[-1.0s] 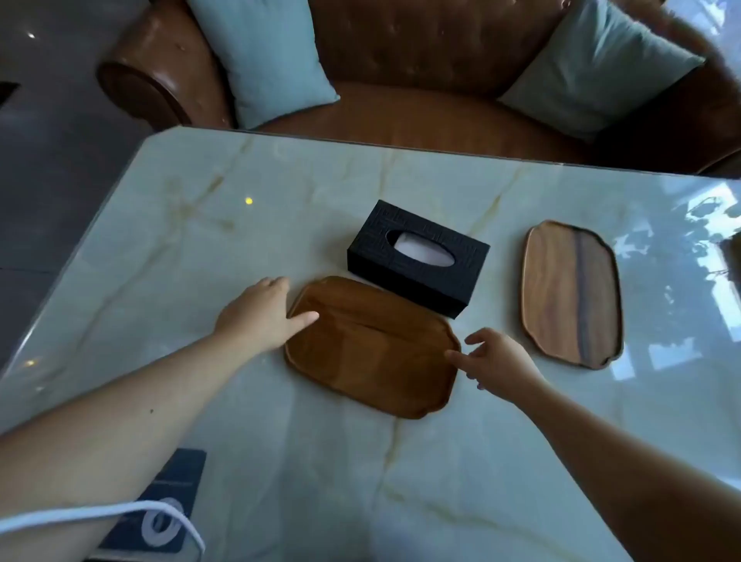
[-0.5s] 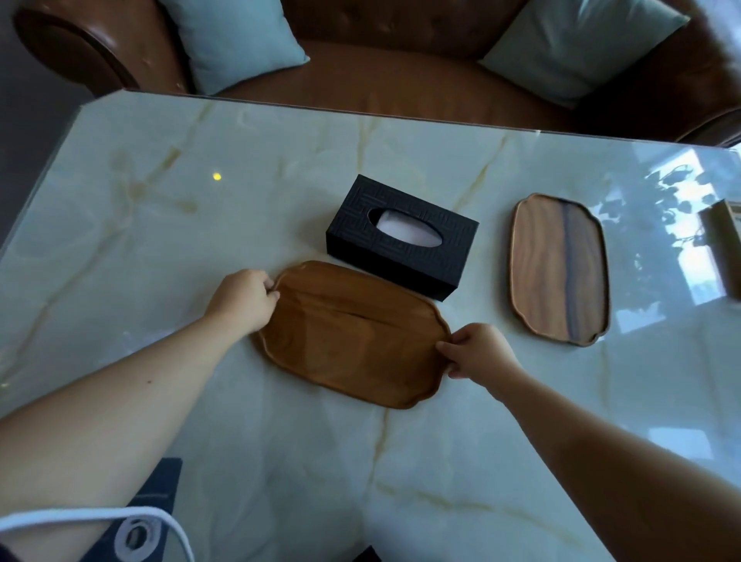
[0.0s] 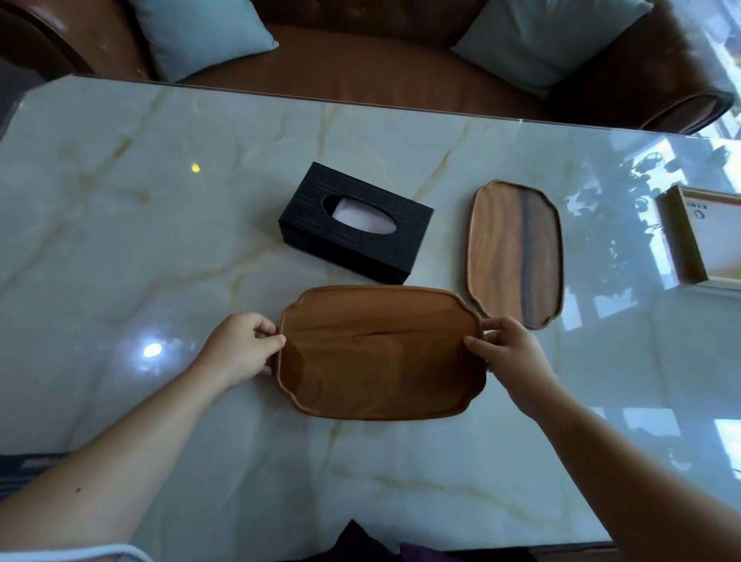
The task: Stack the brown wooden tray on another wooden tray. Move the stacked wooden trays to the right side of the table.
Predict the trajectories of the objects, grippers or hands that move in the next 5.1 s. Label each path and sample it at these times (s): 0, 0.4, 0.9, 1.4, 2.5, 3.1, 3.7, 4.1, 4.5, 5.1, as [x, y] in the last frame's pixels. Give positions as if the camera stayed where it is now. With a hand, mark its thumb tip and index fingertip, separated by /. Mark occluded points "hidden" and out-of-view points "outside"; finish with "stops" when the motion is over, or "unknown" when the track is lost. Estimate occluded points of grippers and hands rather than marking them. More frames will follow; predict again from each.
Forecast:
brown wooden tray: [381, 352] [485, 327] [530, 266] [516, 255] [514, 259] [531, 304] [638, 338] [721, 355] outside outside
left hand: [281, 337]/[277, 342] [397, 333]/[385, 350] [490, 319]/[497, 338] [504, 314]/[513, 330] [498, 310]/[509, 321] [461, 283]/[443, 318] [592, 301]/[573, 322] [679, 321]/[665, 336] [716, 338]/[703, 348] [739, 344]/[720, 353]
right hand: [465, 340]/[474, 332] [559, 282]/[561, 273] [548, 186]/[546, 179] [515, 176]/[505, 174] [531, 179]/[533, 194] [629, 275]/[638, 303] outside outside outside outside

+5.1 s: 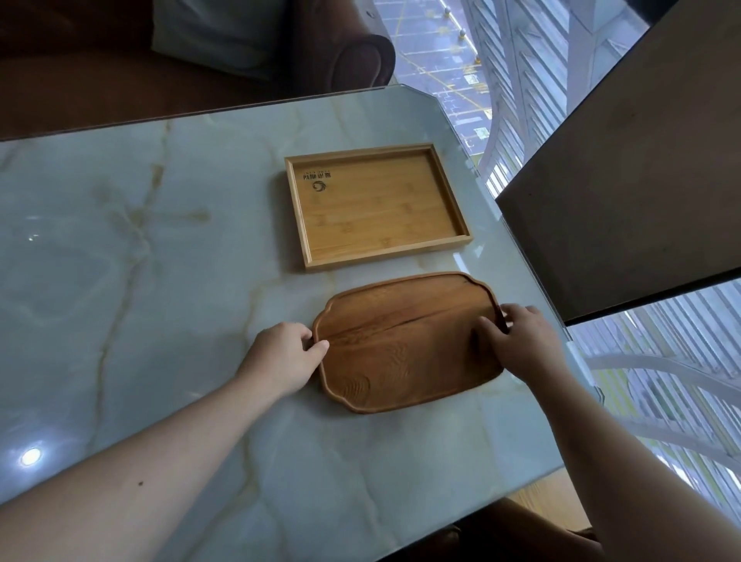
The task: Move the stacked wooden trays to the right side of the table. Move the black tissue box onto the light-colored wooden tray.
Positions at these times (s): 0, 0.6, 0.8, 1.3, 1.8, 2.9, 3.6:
brown wooden tray: [409, 342] [418, 326] stops
black tissue box: outside outside outside outside outside outside [247, 246]
left hand: [324, 342]/[308, 359] [149, 376]/[129, 302] [10, 400]/outside outside outside outside [185, 296]/[177, 191]
right hand: [481, 319]/[497, 318] [216, 360]/[197, 267] [117, 373]/[80, 283] outside outside outside [277, 285]/[242, 187]

